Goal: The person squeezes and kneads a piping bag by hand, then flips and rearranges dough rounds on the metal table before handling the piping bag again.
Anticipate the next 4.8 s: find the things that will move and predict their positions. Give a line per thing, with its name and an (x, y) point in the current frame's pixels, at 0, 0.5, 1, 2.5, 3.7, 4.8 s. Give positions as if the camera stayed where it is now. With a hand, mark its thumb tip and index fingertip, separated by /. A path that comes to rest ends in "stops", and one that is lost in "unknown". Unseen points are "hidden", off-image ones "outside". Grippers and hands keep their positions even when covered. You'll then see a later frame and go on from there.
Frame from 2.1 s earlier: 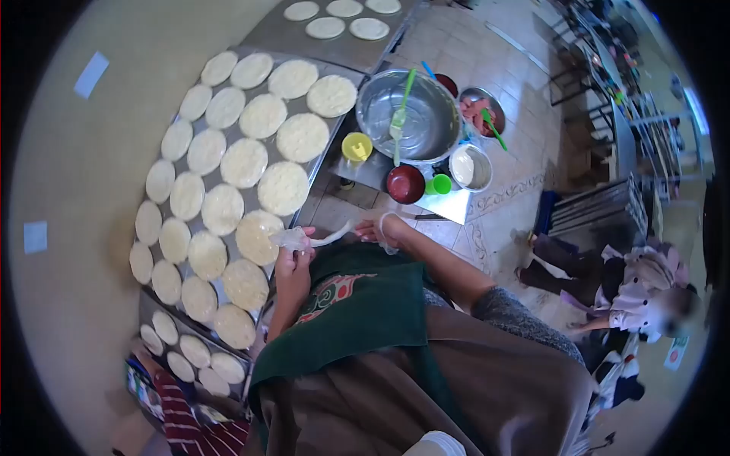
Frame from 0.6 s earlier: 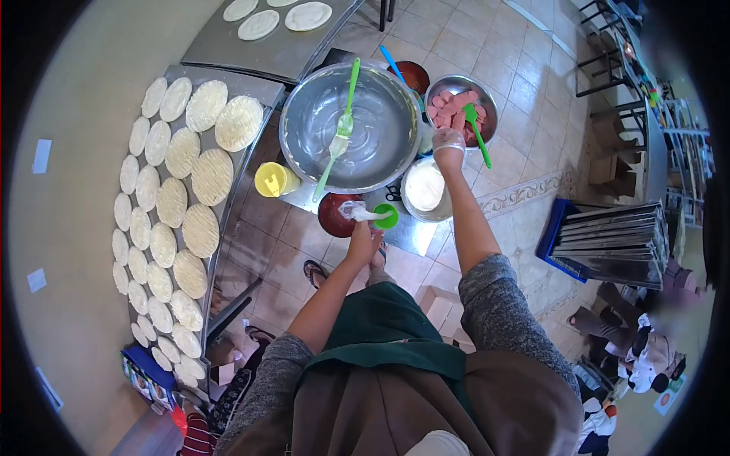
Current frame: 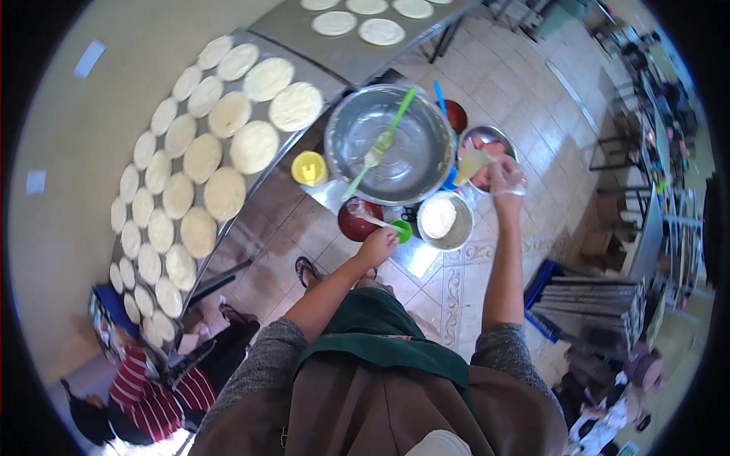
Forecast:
clear piping bag with yellow filling: (473, 163) (256, 217) (136, 263) (143, 245) (141, 262) (165, 258)
left hand: (398, 242)/(393, 234) (258, 240)/(250, 217) (129, 273)/(135, 264) (105, 251)/(107, 248) (146, 256)/(143, 256) (172, 259)/(170, 251)
right hand: (494, 164)/(491, 164) (274, 231)/(262, 201) (131, 273)/(143, 271) (191, 237)/(191, 219) (134, 259)/(141, 268) (157, 257)/(165, 265)

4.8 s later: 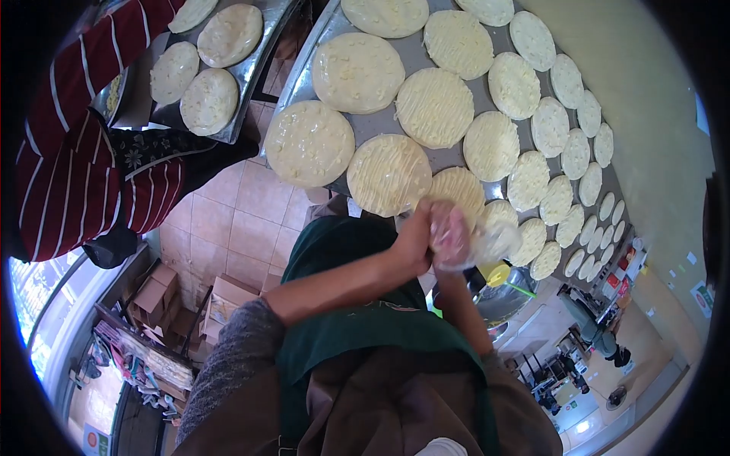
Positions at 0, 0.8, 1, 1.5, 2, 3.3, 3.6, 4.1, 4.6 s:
clear piping bag with yellow filling: (456, 234) (460, 235) (473, 214) (472, 227) (464, 206) outside outside outside outside
left hand: (428, 199)/(450, 208) (434, 200)/(456, 209) (450, 182)/(468, 191) (452, 192)/(467, 203) (436, 171)/(455, 181) outside outside outside outside
right hand: (458, 217)/(443, 232) (478, 216)/(461, 227) (479, 209)/(461, 214) (478, 214)/(459, 212) (467, 194)/(447, 203) outside outside outside outside

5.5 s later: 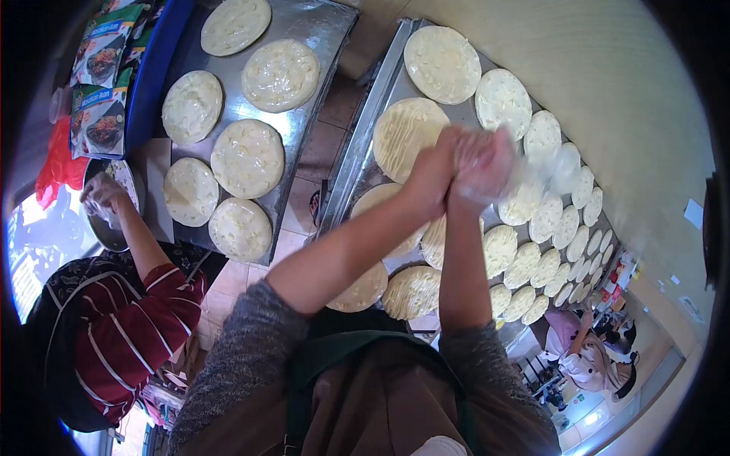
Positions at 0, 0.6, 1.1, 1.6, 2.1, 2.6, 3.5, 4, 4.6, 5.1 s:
clear piping bag with yellow filling: (486, 157) (498, 139) (504, 144) (504, 156) (508, 180) (500, 207) (506, 229) (420, 269) (416, 269) (432, 241)
left hand: (454, 127)/(476, 146) (469, 118)/(489, 138) (475, 125)/(493, 145) (479, 134)/(495, 155) (478, 157)/(490, 175) (475, 179)/(487, 194) (482, 198)/(491, 214) (391, 229)/(420, 234) (386, 237)/(408, 244) (405, 212)/(423, 225)
right hand: (507, 133)/(485, 159) (514, 128)/(499, 146) (507, 137)/(497, 140) (514, 145)/(503, 148) (509, 163)/(508, 163) (520, 186)/(502, 204) (531, 218)/(508, 231) (430, 249)/(410, 263) (412, 257)/(399, 251) (411, 243)/(409, 238)

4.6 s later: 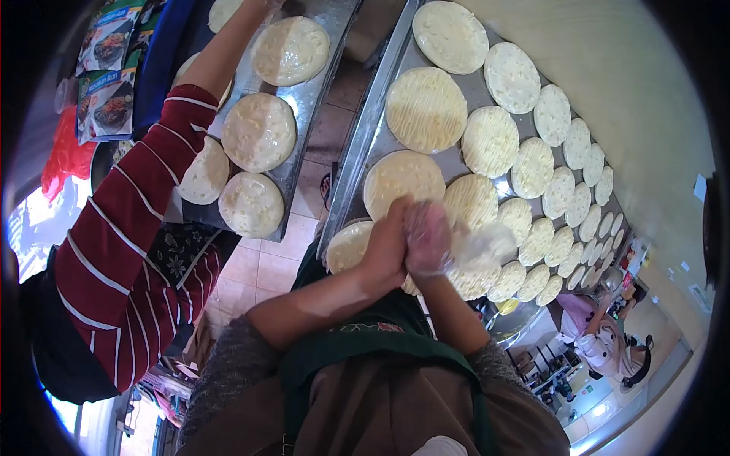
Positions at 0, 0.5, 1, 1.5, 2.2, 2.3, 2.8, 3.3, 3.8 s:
clear piping bag with yellow filling: (433, 233) (449, 204) (455, 215) (455, 234) (456, 248) (479, 211) (483, 207) (486, 211) (480, 232)
left hand: (402, 200)/(424, 208) (420, 174)/(440, 187) (425, 188)/(443, 198) (430, 211)/(441, 213) (433, 222)/(447, 232) (454, 185)/(468, 201) (460, 187)/(471, 202) (461, 191)/(473, 203) (458, 217)/(463, 231)
right hand: (430, 219)/(415, 214) (427, 205)/(425, 202) (436, 206)/(435, 208) (457, 219)/(447, 227) (463, 228)/(451, 245) (474, 198)/(463, 210) (475, 201)/(474, 195) (477, 203)/(474, 201) (474, 222)/(466, 222)

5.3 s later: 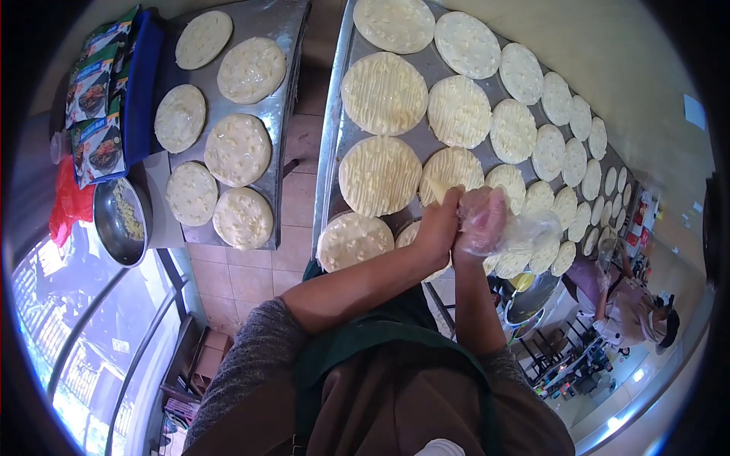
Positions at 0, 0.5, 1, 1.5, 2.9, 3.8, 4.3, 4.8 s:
clear piping bag with yellow filling: (481, 217) (389, 289) (362, 279) (366, 283) (387, 304) (396, 303) (406, 296) (413, 287)
left hand: (456, 190)/(470, 206) (360, 260)/(376, 266) (340, 255)/(359, 255) (340, 266)/(359, 262) (365, 286)/(382, 288) (379, 290)/(390, 287) (393, 285)/(395, 277) (400, 278)/(403, 272)
right hand: (494, 196)/(476, 219) (385, 266)/(372, 274) (353, 270)/(357, 288) (360, 271)/(362, 288) (384, 289)/(370, 289) (391, 295)/(378, 281) (401, 287)/(392, 270) (405, 285)/(393, 276)

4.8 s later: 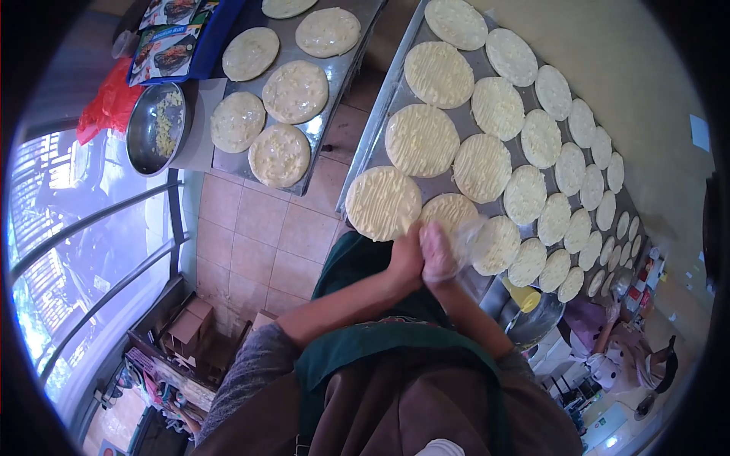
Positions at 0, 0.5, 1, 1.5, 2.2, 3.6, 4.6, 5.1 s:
clear piping bag with yellow filling: (438, 242) (450, 229) (455, 229) (446, 255) (426, 283) (535, 399) (545, 413) (524, 396)
left hand: (426, 230)/(429, 230) (432, 217)/(442, 227) (444, 221)/(446, 225) (439, 248)/(435, 249) (411, 263)/(429, 267) (525, 398)/(527, 394) (539, 394)/(546, 385) (509, 309)/(507, 296)
right hand: (432, 234)/(421, 225) (441, 237)/(441, 213) (444, 240)/(444, 214) (446, 251)/(437, 240) (412, 281)/(421, 267) (530, 417)/(525, 412) (549, 435)/(536, 428) (524, 396)/(512, 396)

